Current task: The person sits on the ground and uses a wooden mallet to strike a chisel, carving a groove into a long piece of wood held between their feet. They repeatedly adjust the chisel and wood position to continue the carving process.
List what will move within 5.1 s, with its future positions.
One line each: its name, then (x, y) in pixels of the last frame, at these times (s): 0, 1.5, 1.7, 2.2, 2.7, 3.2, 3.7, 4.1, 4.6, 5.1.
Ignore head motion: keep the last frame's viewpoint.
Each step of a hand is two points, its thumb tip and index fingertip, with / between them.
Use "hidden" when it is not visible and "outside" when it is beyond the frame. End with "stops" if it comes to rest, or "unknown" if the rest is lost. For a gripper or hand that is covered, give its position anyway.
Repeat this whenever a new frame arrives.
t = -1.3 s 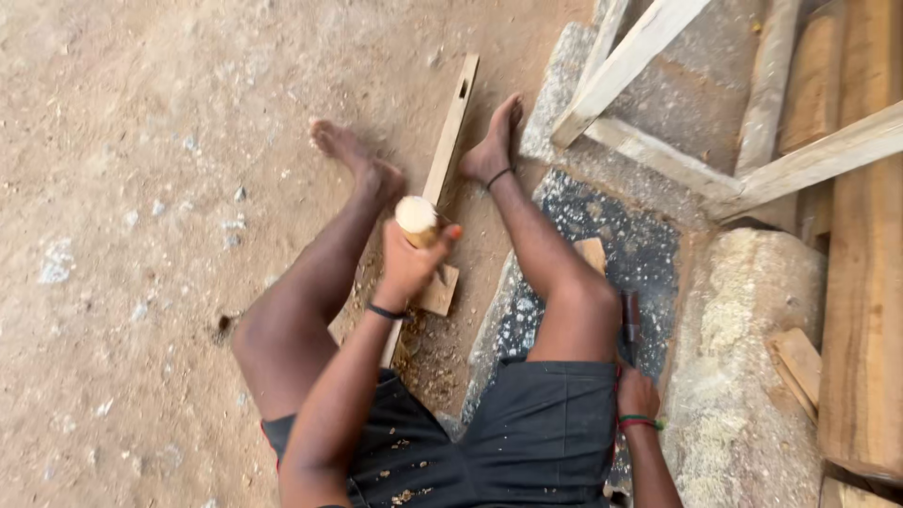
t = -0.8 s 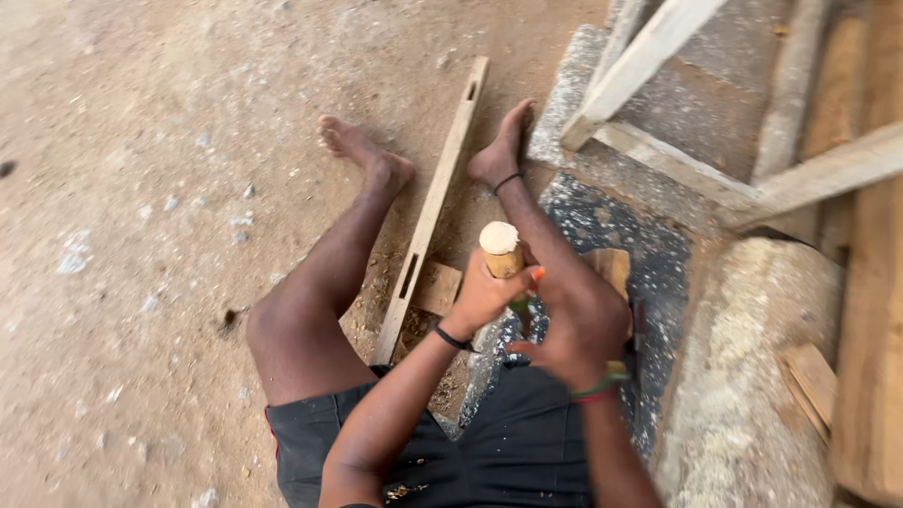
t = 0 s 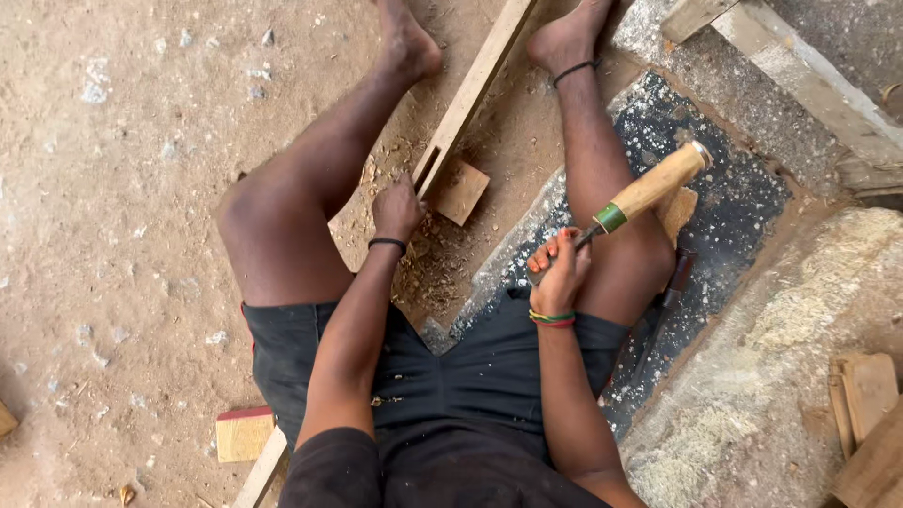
wooden-handled chisel: (631, 203) (347, 126) (340, 111) (401, 130) (403, 133) (408, 152) (437, 178) (458, 188) (449, 185) (464, 184)
wooden mallet: (676, 214) (676, 214) (676, 214) (683, 257) (675, 243) (634, 271) (618, 253) stops
long wooden beam with slots: (427, 169) (452, 142) stops
left hand: (421, 195)/(412, 198) (363, 119)/(366, 101) (347, 95)/(345, 80) (434, 143)/(427, 119) (442, 149)/(437, 141) (445, 160)/(435, 152) (463, 184)/(452, 175) (485, 208)/(471, 182) (477, 203)/(472, 181) (488, 206)/(480, 189)
right hand: (564, 237)/(565, 241) (669, 234)/(659, 234) (642, 265)/(656, 264) (654, 295)/(649, 298) (617, 315)/(630, 295) (625, 330)/(664, 322) (618, 317)/(655, 319) stops

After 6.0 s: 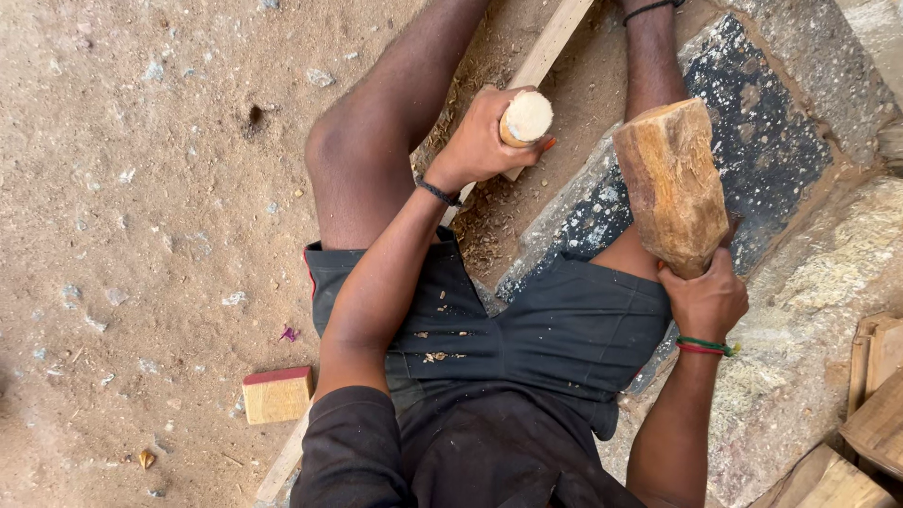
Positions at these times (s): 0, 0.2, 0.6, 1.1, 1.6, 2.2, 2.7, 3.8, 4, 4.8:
wooden-handled chisel: (518, 127) (527, 129) (552, 114) (522, 116) (513, 102) (529, 97) (528, 90) (542, 91) (552, 96) (552, 95)
wooden mallet: (674, 195) (671, 194) (670, 194) (677, 194) (678, 193) (728, 192) (802, 151) (883, 151) (854, 218) (861, 258)
left hand: (548, 150)/(533, 127) (554, 150)/(545, 122) (574, 144)/(569, 111) (552, 138)/(537, 109) (540, 125)/(527, 102) (556, 123)/(544, 102) (557, 116)/(547, 92) (571, 122)/(566, 90) (575, 122)/(569, 86) (574, 128)/(573, 95)
right hand: (661, 264)/(701, 260) (662, 264)/(700, 260) (662, 265)/(701, 260) (665, 264)/(703, 259) (665, 261)/(705, 259) (672, 258)/(700, 251) (697, 210)/(728, 210) (782, 192)/(851, 182) (854, 177)/(878, 169) (844, 234)/(871, 224)

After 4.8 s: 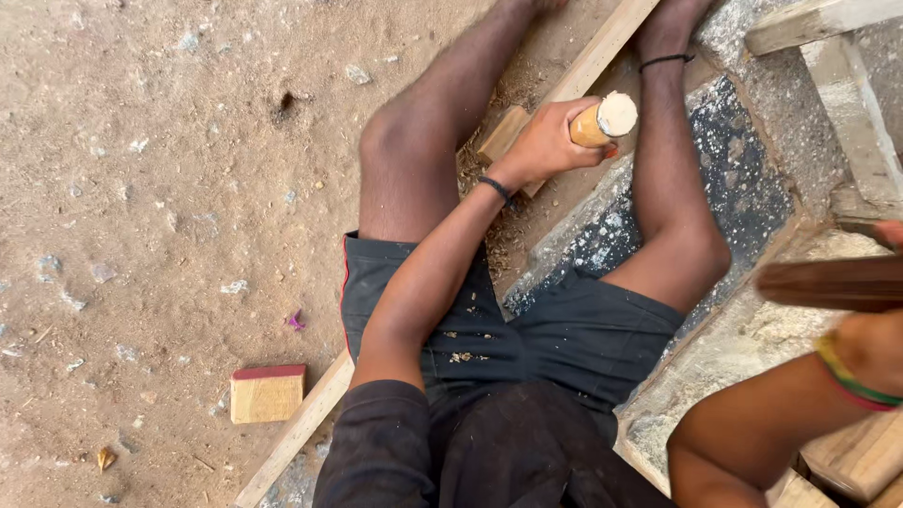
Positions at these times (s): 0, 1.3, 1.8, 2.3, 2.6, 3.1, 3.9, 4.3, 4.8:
wooden-handled chisel: (591, 127) (571, 163) (578, 152) (570, 163) hidden hidden (539, 138) (547, 119) (585, 137)
wooden mallet: (854, 282) (675, 174) (866, 213) (855, 165) (643, 183) (639, 170) (700, 261) (687, 254) (677, 248)
left hand: (608, 158)/(609, 130) (590, 181)/(589, 156) (591, 176)/(586, 152) (586, 185)/(581, 161) (571, 172)/(571, 153) (574, 175)/(568, 137) (570, 154)/(560, 135) (585, 136)/(569, 123) (609, 156)/(603, 125)
right hand: (841, 260)/(860, 255) (691, 258)/(744, 234) (759, 245)/(779, 241) (747, 240)/(801, 228) (683, 257)/(729, 225) (659, 256)/(712, 214) (658, 310)/(688, 307) (657, 310)/(687, 305) (652, 306)/(690, 306)

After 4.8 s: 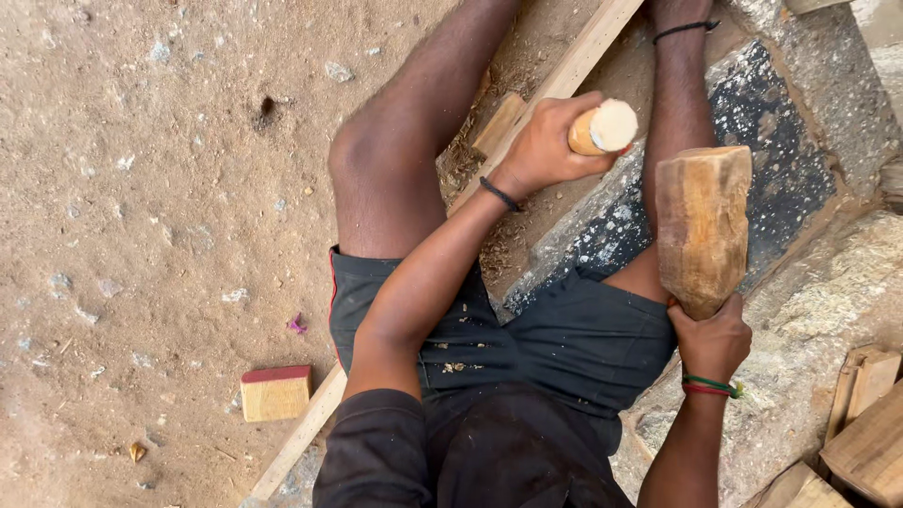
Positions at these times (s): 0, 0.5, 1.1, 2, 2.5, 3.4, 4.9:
wooden-handled chisel: (588, 133) (571, 129) (580, 122) (596, 108) (572, 106) (592, 89) (602, 91)
wooden mallet: (703, 237) (707, 241) (706, 238) (712, 234) (707, 234) (713, 232) (777, 200)
left hand: (616, 155)/(609, 116) (608, 145)/(591, 123) (611, 139)/(601, 96) (623, 133)/(612, 76) (604, 128)/(589, 85) (629, 107)/(617, 65) (639, 108)/(625, 65)
right hand: (672, 301)/(716, 300) (674, 305)/(719, 300) (676, 304)/(721, 297) (680, 300)/(724, 295) (678, 302)/(722, 295) (683, 300)/(726, 297) (711, 277)/(756, 267)

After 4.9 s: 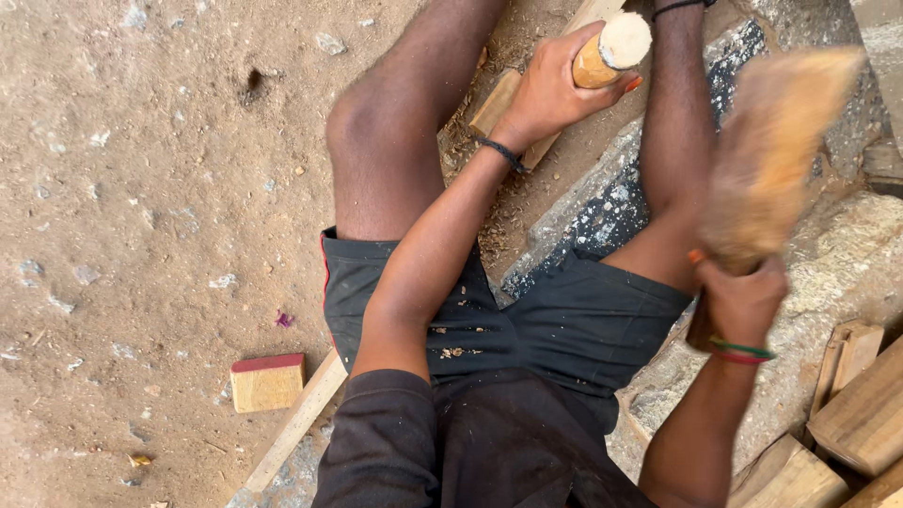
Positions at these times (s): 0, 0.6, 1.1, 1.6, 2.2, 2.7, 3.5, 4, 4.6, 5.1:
wooden-handled chisel: (598, 62) (599, 67) (602, 61) (610, 93) (586, 96) (590, 98) (569, 110) (590, 123) (600, 148) (615, 18)
wooden mallet: (762, 176) (763, 82) (870, 229) (865, 109) (854, 109) (742, 104) (676, 111) (683, 170) (710, 202) (724, 200)
left hand: (636, 80)/(621, 35) (633, 92)/(624, 56) (627, 92)/(613, 57) (633, 115)/(621, 81) (614, 116)/(605, 80) (616, 125)/(609, 90) (599, 127)/(591, 105) (612, 144)/(604, 109) (618, 168)/(617, 135) (654, 26)/outside
right hand: (697, 253)/(740, 242) (763, 183)/(807, 142) (776, 199)/(830, 170) (761, 207)/(821, 176) (753, 207)/(819, 176) (757, 212)/(815, 174) (697, 208)/(773, 173) (661, 249)/(700, 234) (668, 262)/(693, 261) (669, 259)/(685, 254)

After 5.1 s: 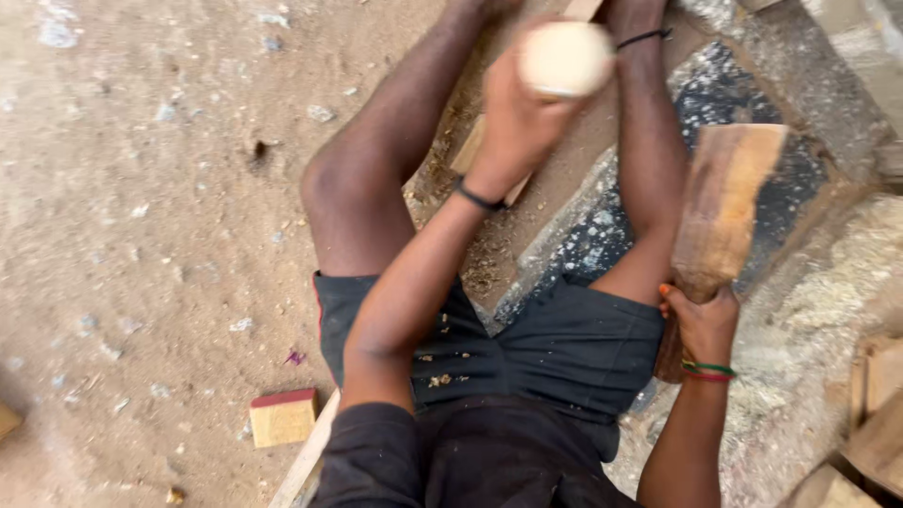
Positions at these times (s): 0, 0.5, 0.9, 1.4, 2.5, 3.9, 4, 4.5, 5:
wooden-handled chisel: (556, 73) (489, 118) (503, 132) (497, 141) (510, 148) (529, 114) (533, 112) (552, 125) (569, 133)
wooden mallet: (717, 226) (669, 227) (680, 229) (650, 219) (638, 221) (810, 163) (824, 175) (816, 114) (750, 125)
left hand: (592, 77)/(572, 42) (534, 126)/(516, 105) (544, 137)/(522, 116) (540, 143)/(518, 124) (552, 152)/(534, 128) (573, 126)/(545, 95) (575, 125)/(549, 94) (588, 142)/(569, 103) (592, 156)/(581, 106)
right hand: (666, 288)/(683, 282) (653, 292)/(683, 280) (654, 289)/(682, 279) (643, 287)/(681, 285) (640, 290)/(680, 283) (757, 226)/(794, 213) (761, 223)/(788, 207) (779, 230)/(809, 211) (710, 249)/(758, 210)

